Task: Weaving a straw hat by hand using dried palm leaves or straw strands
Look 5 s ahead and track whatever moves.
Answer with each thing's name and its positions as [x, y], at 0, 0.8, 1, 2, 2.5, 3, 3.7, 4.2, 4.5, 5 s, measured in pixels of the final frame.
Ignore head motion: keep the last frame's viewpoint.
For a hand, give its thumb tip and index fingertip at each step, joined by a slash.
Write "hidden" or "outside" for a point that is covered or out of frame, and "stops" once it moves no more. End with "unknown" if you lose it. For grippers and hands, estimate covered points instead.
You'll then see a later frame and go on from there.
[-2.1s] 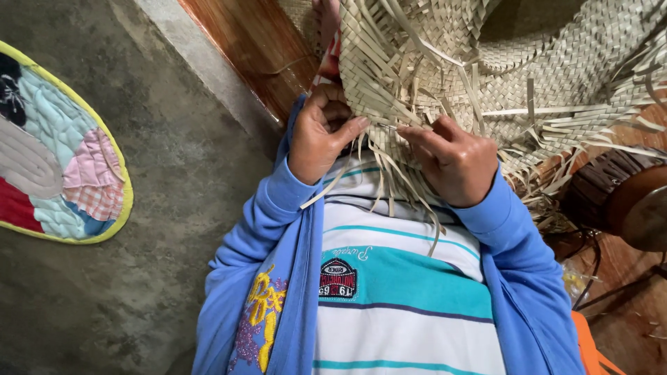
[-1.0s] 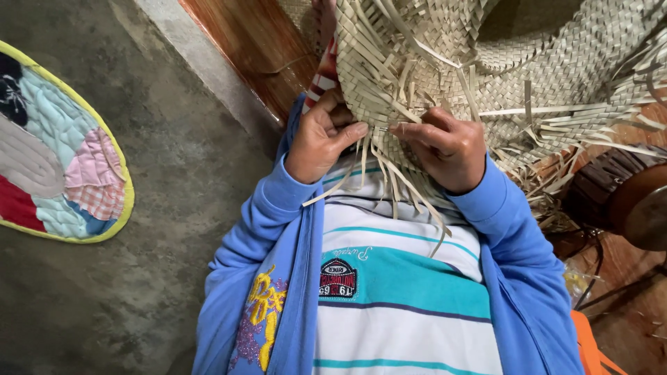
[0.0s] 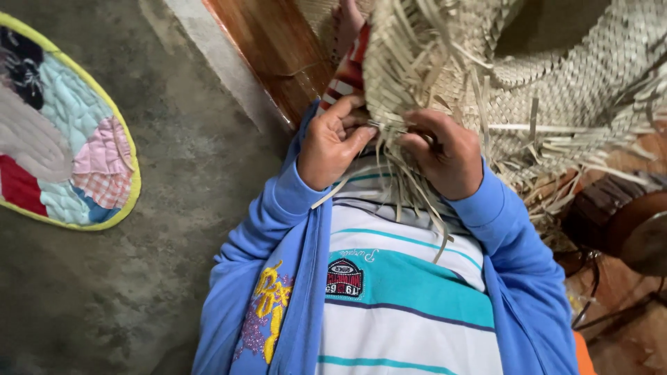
woven straw hat: [505, 78] [505, 76] [503, 77] [539, 54] [541, 46] [533, 16] [503, 78] [546, 116] [543, 96] [554, 84]
small metal weaving tool: [384, 125] [377, 124] [376, 125] hidden hidden hidden hidden hidden [413, 128] hidden
left hand: [374, 130]/[374, 102] [373, 157]/[376, 154] [378, 150]/[376, 141] [377, 121]/[368, 117] [386, 125]/[375, 126] [378, 112]/[371, 116] [366, 121]/[358, 123] [390, 108]/[386, 103] [392, 120]/[387, 100] [403, 125]/[402, 110]
right hand: [401, 133]/[403, 116] [400, 131]/[400, 130] [398, 131]/[402, 130] [398, 137]/[403, 129] [426, 142]/[429, 135] [426, 143]/[416, 121] [448, 167]/[438, 151] [438, 160]/[427, 149] [438, 149]/[421, 140] [442, 143]/[417, 131]

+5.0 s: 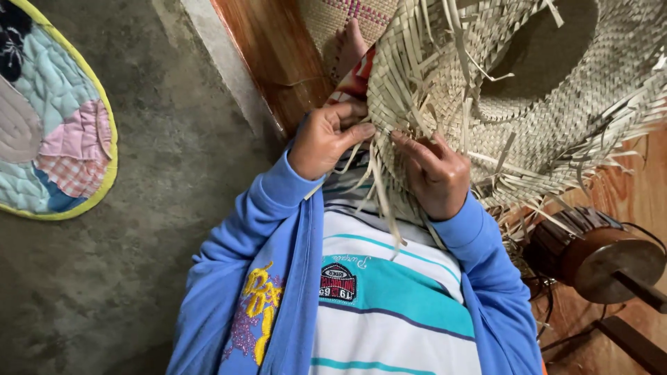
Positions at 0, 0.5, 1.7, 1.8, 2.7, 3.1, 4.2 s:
woven straw hat: [505, 99] [499, 87] [502, 90] [503, 89] [505, 88] [508, 89] [505, 94]
left hand: [376, 130]/[376, 117] [367, 126]/[372, 114] [370, 149]/[364, 141] [368, 138]/[359, 130] [382, 125]/[365, 123] [384, 128]/[374, 125] [368, 117]/[362, 119]
right hand: [411, 148]/[389, 134] [410, 143]/[385, 132] [393, 142]/[398, 139] [393, 143]/[398, 138] [398, 137]/[393, 137] [398, 140]/[395, 137] [470, 193]/[439, 172]

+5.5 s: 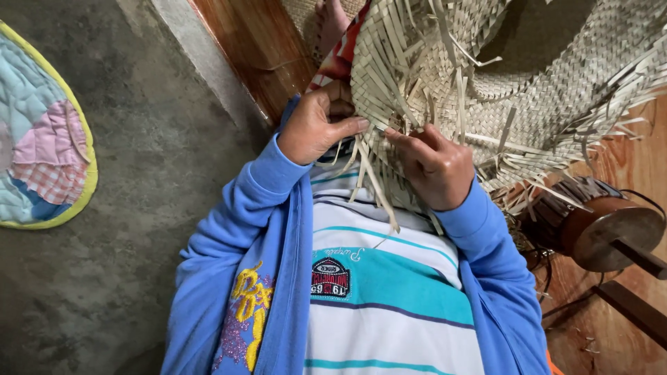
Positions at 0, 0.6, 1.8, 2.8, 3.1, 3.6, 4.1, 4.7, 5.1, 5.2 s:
left hand: [369, 123]/[361, 105] [362, 129]/[364, 110] [358, 125]/[366, 106] [364, 133]/[355, 127] [363, 132]/[357, 124] [363, 128]/[357, 122] [370, 131]/[368, 124] [364, 126]/[355, 127] [361, 125]/[353, 122] [359, 120]/[351, 118]
right hand: [409, 142]/[384, 135] [410, 147]/[383, 132] [381, 137]/[386, 130] [383, 136]/[390, 134] [384, 135]/[391, 134] [383, 137]/[392, 136] [385, 137]/[384, 133] [390, 139]/[376, 134] [400, 159]/[386, 138] [419, 163]/[405, 141]

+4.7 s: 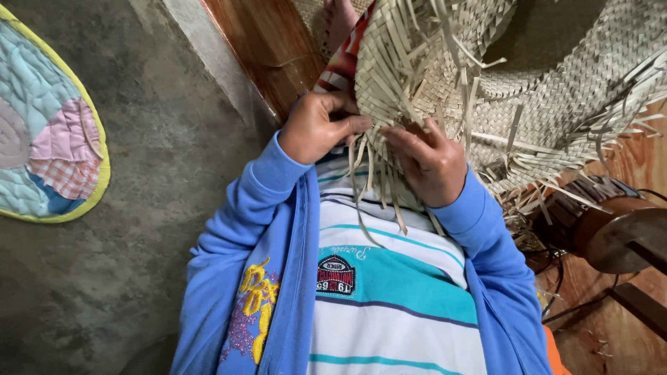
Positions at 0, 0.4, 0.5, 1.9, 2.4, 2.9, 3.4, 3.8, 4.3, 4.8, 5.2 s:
small metal weaving tool: hidden hidden hidden hidden hidden hidden [381, 134] [381, 135] [374, 130] [372, 128] [370, 126]
left hand: [371, 124]/[362, 125] [368, 123]/[360, 120] [366, 118]/[358, 115] [378, 133]/[373, 103] [368, 132]/[367, 104] [369, 135]/[370, 115] [367, 132]/[372, 110] [372, 135]/[375, 108] [370, 132]/[375, 104] [367, 132]/[372, 131] [351, 203]/[355, 206]
right hand: [397, 137]/[383, 132] [407, 157]/[394, 136] [427, 161]/[413, 138] [410, 141]/[391, 136] [416, 150]/[387, 132] [419, 147]/[387, 140] [406, 142]/[393, 137] [411, 145]/[393, 139] [398, 138]/[393, 139] [390, 136]/[395, 135] [391, 136]/[394, 134]

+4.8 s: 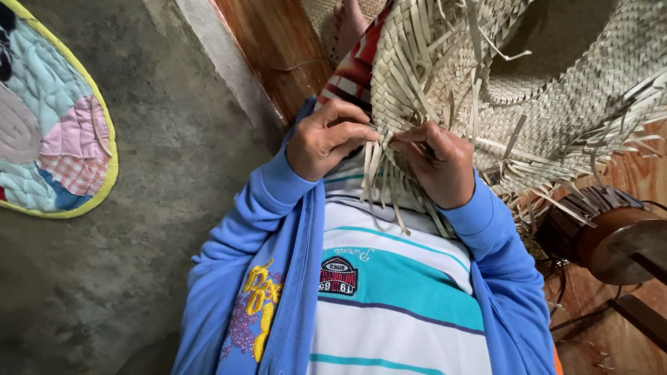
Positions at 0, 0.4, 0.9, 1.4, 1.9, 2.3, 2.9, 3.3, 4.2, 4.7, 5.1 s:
woven straw hat: [509, 89] [506, 88] [507, 89] [504, 91] [505, 91] [508, 91] [505, 89] [504, 89] [518, 81] [523, 81] [526, 78]
left hand: [373, 136]/[378, 135] [356, 204]/[360, 207] [354, 148]/[359, 140] [363, 129]/[364, 126] [385, 135]/[373, 130] [382, 132]/[375, 127] [376, 125]/[369, 122] [362, 106]/[358, 104] [354, 105]/[324, 69] [353, 90]/[330, 66] [384, 110]/[372, 94]
right hand: [395, 141]/[400, 140] [396, 141]/[399, 139] [387, 142]/[394, 138] [392, 141]/[396, 138] [389, 144]/[395, 142] [399, 142]/[395, 143] [422, 168]/[401, 142] [439, 154]/[423, 135] [461, 172]/[445, 158] [457, 176]/[444, 161] [478, 189]/[465, 177]

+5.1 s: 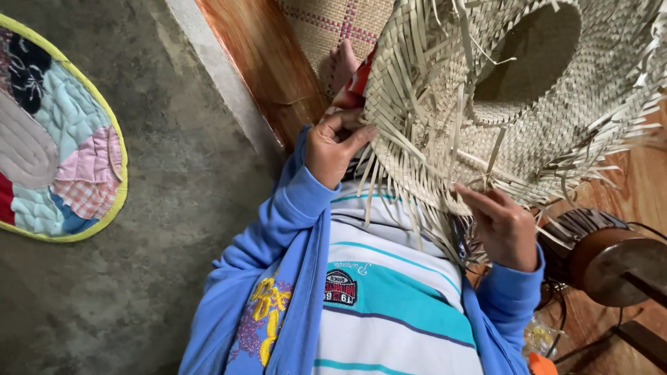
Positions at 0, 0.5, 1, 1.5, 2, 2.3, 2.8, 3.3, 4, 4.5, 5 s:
woven straw hat: [500, 104] [501, 110] [495, 111] stops
left hand: [379, 133]/[368, 119] [373, 132]/[369, 120] [372, 126]/[371, 132] [378, 137]/[370, 127] [375, 137]/[373, 132] [371, 141]/[375, 135] [371, 144]/[377, 140] [370, 147]/[377, 141] [372, 155]/[380, 157] [373, 158]/[379, 163] [371, 146]/[379, 149]
right hand: [467, 204]/[454, 193] [589, 254]/[595, 263] [417, 160]/[401, 155] [413, 161]/[395, 152] [412, 155]/[394, 148] [412, 161]/[392, 147] [407, 163]/[389, 152] [409, 160]/[394, 155] [397, 157]/[400, 158] stops

